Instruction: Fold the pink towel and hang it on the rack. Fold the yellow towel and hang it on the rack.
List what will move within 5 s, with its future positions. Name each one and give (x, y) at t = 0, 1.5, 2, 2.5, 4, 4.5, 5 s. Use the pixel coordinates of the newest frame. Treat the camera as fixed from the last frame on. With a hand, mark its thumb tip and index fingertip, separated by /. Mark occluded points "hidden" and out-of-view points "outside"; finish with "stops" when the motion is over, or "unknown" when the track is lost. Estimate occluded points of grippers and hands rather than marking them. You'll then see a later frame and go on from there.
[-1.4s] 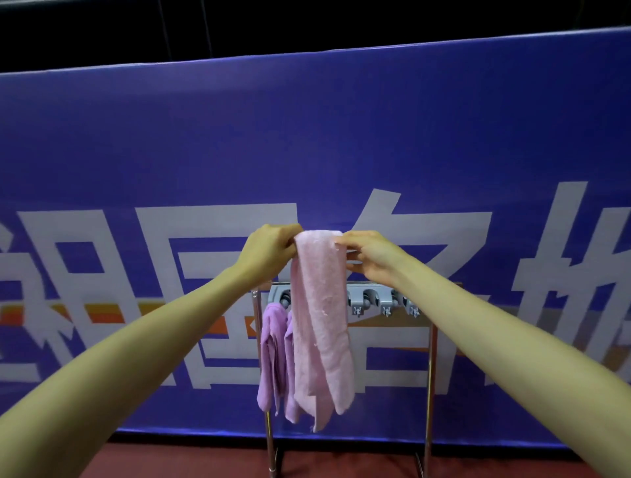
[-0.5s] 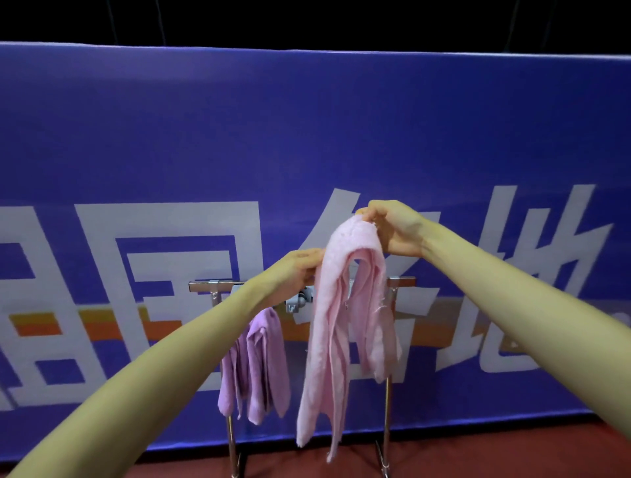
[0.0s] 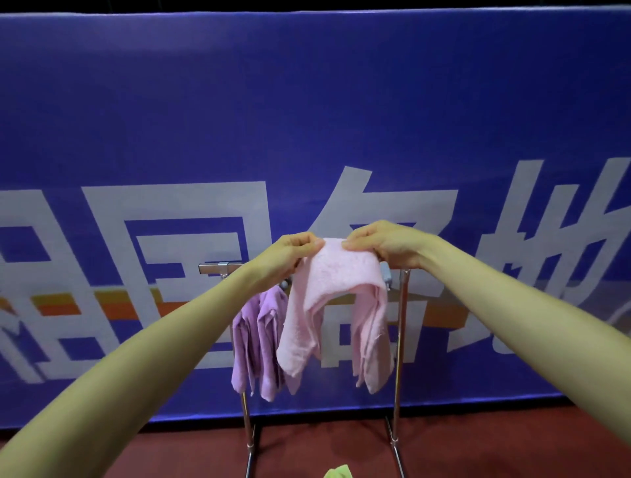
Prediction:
pink towel: (337, 301) (305, 325) (303, 333) (302, 322) stops
pale yellow towel: (339, 472) (339, 472) (339, 472) (339, 472) outside outside outside
left hand: (327, 242)/(319, 253) (294, 285)/(289, 290) (290, 288)/(290, 289) (282, 321)/(291, 319) outside outside outside
right hand: (343, 248)/(352, 256) (312, 285)/(313, 292) (311, 290)/(312, 297) (324, 312)/(318, 310) outside outside outside

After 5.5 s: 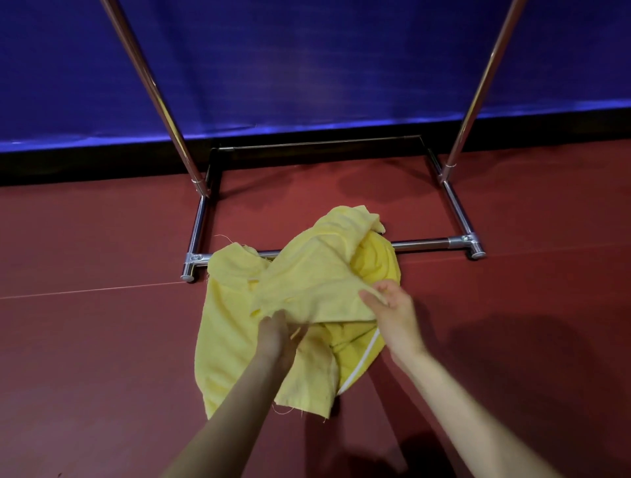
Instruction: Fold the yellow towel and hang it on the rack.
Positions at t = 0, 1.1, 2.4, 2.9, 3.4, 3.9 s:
pale yellow towel: (315, 276) (309, 277) (334, 290) (327, 251) hidden hidden
left hand: (289, 315)/(294, 309) (305, 334)/(291, 318) (262, 329)/(274, 335) (236, 228)/(258, 234) unknown
right hand: (360, 294)/(369, 294) (344, 332)/(350, 317) (426, 326)/(424, 314) (449, 264)/(450, 240) unknown

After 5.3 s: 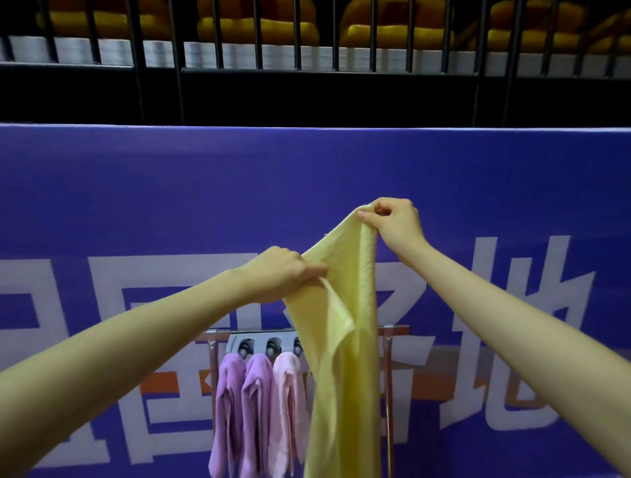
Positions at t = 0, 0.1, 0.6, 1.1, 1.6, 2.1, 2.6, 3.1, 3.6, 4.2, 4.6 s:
pale yellow towel: (343, 360) (331, 358) (282, 353) (279, 360) (295, 367) (302, 365) (306, 361) (311, 356) (303, 355) (297, 369) (284, 370)
left hand: (319, 274)/(315, 270) (321, 255)/(306, 257) (293, 229)/(287, 233) (274, 248)/(260, 249) (268, 263)/(267, 266) (275, 265)/(265, 267) (281, 262)/(278, 264) (290, 273)/(283, 265) (278, 273)/(312, 267) (298, 267)/(295, 267) (292, 268)/(279, 275)
right hand: (359, 211)/(361, 217) (353, 219)/(355, 223) (328, 255)/(315, 258) (320, 257)/(321, 263) (332, 271)/(339, 275) (336, 265)/(341, 258) (331, 254)/(330, 253) (332, 244)/(330, 243) (324, 247)/(323, 246) (316, 271)/(317, 265) (313, 275)/(304, 275)

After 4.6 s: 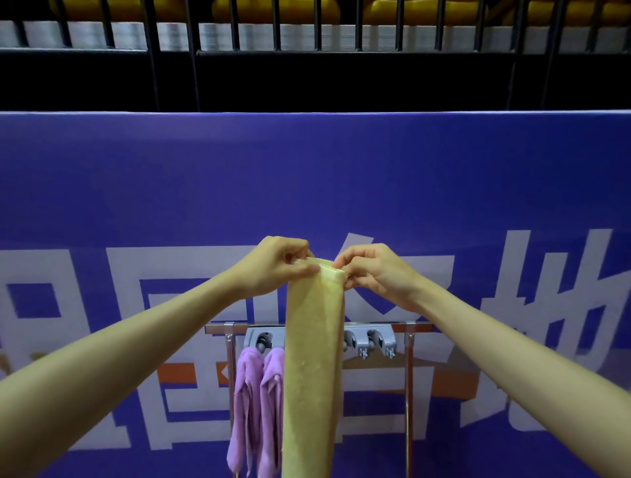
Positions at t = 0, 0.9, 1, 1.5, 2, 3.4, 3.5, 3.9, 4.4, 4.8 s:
pale yellow towel: (313, 375) (343, 382) (351, 384) (344, 392) (323, 380) (342, 384) (346, 383) (316, 382) (281, 346) (270, 348)
left hand: (320, 264)/(306, 271) (326, 282)/(303, 270) (351, 312)/(324, 297) (330, 356)/(335, 332) (320, 352)/(322, 346) (333, 366)/(322, 360) (338, 374)/(325, 353) (300, 382)/(309, 390) (268, 286)/(284, 275) (267, 274)/(272, 263)
right hand: (342, 271)/(333, 271) (344, 248)/(346, 246) (348, 242)/(349, 237) (364, 234)/(371, 228) (346, 241)/(351, 239) (355, 237)/(358, 234) (353, 235)/(357, 232) (378, 240)/(382, 238) (396, 381)/(392, 377) (340, 313)/(333, 311)

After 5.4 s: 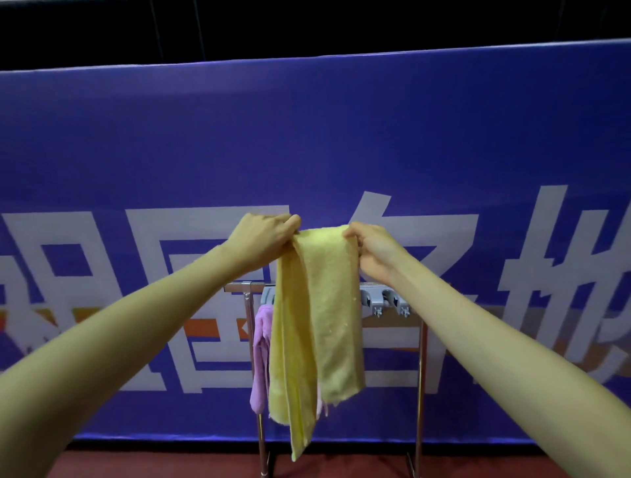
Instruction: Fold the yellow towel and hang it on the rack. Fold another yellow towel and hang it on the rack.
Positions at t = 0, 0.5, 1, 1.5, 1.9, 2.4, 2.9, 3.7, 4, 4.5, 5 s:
pale yellow towel: (315, 320) (391, 303) (387, 316) (373, 320) (358, 346) (364, 383) (349, 364) (347, 382) (353, 369) stops
left hand: (289, 237)/(287, 229) (308, 255)/(316, 255) (363, 253)/(372, 261) (355, 255)/(356, 271) (358, 285)/(355, 298) (353, 318)/(349, 325) (345, 296)/(339, 302) (337, 298)/(339, 303) (328, 318)/(336, 322) (324, 403)/(332, 407) outside
right hand: (340, 236)/(349, 235) (365, 236)/(381, 237) (395, 238)/(412, 226) (390, 256)/(380, 245) (372, 288)/(377, 294) (367, 321)/(369, 322) (363, 304)/(363, 309) (365, 311)/(358, 313) (367, 321)/(362, 317) (364, 403)/(359, 395) outside

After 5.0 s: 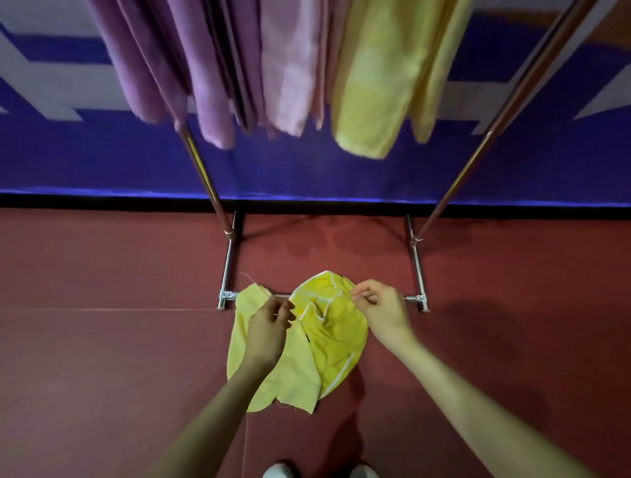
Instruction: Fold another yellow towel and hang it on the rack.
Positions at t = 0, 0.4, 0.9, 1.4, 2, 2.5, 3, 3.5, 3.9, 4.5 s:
pale yellow towel: (276, 360) (276, 360) (282, 376) (292, 384) hidden hidden hidden hidden hidden hidden
left hand: (284, 306)/(294, 310) (283, 354)/(287, 355) (288, 367)/(287, 374) (288, 340)/(289, 350) (255, 229)/(272, 240) unknown
right hand: (357, 300)/(349, 296) (324, 345)/(319, 343) (325, 374)/(318, 369) (333, 351)/(327, 349) (353, 328)/(350, 303) unknown

